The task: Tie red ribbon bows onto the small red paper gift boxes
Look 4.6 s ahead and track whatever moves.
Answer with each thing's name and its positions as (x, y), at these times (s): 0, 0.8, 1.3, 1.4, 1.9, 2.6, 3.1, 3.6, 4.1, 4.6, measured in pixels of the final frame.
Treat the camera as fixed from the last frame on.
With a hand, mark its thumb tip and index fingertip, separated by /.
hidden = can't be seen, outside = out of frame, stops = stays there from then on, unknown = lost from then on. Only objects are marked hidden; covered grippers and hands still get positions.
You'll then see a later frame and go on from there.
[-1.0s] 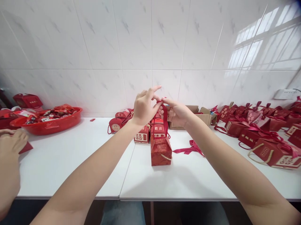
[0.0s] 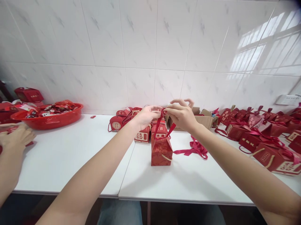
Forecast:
red satin ribbon: (162, 116) (162, 118) (162, 139) (162, 141) (162, 143) stops
left hand: (162, 115)/(164, 110) (144, 114)/(147, 107) (121, 142)/(122, 136) (119, 146)/(121, 140) (118, 151)/(119, 147) (159, 143)/(161, 139) (160, 148)/(162, 141) (153, 138)/(153, 143) (152, 141)/(147, 146) (151, 144)/(144, 145)
right hand: (169, 111)/(163, 115) (184, 111)/(180, 113) (195, 142)/(199, 150) (196, 146)/(202, 154) (201, 149)/(209, 157) (163, 148)/(158, 135) (164, 146)/(160, 139) (172, 144)/(176, 148) (173, 144)/(177, 144) (175, 143)/(177, 146)

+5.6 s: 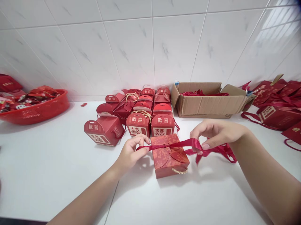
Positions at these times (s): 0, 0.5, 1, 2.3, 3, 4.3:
red patterned gift box with gold cord handle: (169, 157) (172, 160) (173, 165) (174, 178) (170, 175) (170, 168)
red satin ribbon: (169, 146) (175, 141) (173, 140) (161, 156) (165, 146) (162, 149)
left hand: (148, 148)/(137, 151) (142, 145)/(142, 142) (172, 130)/(170, 133) (157, 160)/(149, 173) (173, 150)/(165, 141) (164, 149)/(158, 142)
right hand: (202, 150)/(197, 150) (189, 142)/(185, 138) (177, 139)/(173, 132) (168, 148)/(162, 152) (167, 149)/(171, 158) (169, 150)/(166, 154)

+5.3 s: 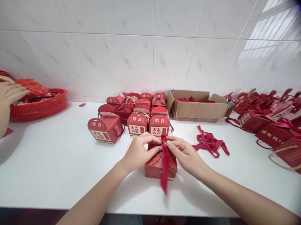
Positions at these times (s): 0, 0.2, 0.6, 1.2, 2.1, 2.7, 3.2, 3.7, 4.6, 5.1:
red patterned gift box with gold cord handle: (161, 161) (161, 163) (161, 163) (161, 163) (163, 162) (164, 163) (164, 164) (164, 164) (166, 162) (164, 167)
red satin ribbon: (164, 146) (163, 147) (166, 146) (163, 150) (160, 153) (164, 155) (163, 154) (163, 154) (164, 151) (165, 154)
left hand: (160, 147)/(161, 145) (159, 146)/(161, 146) (159, 147)/(161, 146) (158, 147)/(163, 146) (157, 144)/(160, 139) (154, 143)/(158, 146) (159, 154)/(157, 153) (163, 145)/(157, 149) (164, 145)/(154, 150) (167, 151)/(148, 151)
right hand: (166, 142)/(161, 149) (171, 148)/(166, 144) (175, 146)/(170, 141) (170, 148)/(165, 146) (179, 150)/(162, 159) (181, 151)/(163, 161) (181, 149)/(163, 162) (183, 151)/(163, 163) (177, 149)/(164, 155) (171, 146)/(169, 146)

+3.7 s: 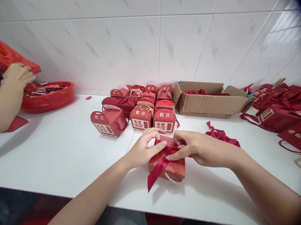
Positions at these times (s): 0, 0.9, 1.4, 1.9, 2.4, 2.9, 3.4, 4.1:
left hand: (167, 142)/(160, 146) (168, 142)/(156, 147) (171, 149)/(149, 148) (171, 150)/(150, 150) (171, 145)/(160, 154) (171, 150)/(154, 152) (171, 150)/(155, 151) (161, 131)/(165, 139)
right hand: (189, 149)/(166, 161) (183, 147)/(167, 153) (175, 144)/(173, 143) (177, 139)/(181, 137) (179, 145)/(174, 140) (172, 132)/(178, 134) (172, 130)/(185, 135) (167, 145)/(166, 143)

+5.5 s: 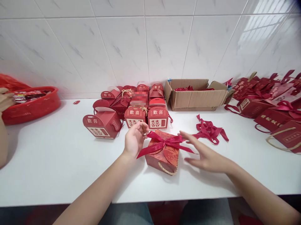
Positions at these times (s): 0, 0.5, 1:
red patterned gift box with gold cord handle: (162, 154) (183, 150) (255, 119)
red satin ribbon: (164, 143) (187, 138) (266, 106)
left hand: (140, 123)/(146, 126) (151, 133)/(153, 135) (160, 143)/(159, 139)
right hand: (185, 157)/(180, 131) (187, 168)/(195, 141) (251, 124)/(267, 125)

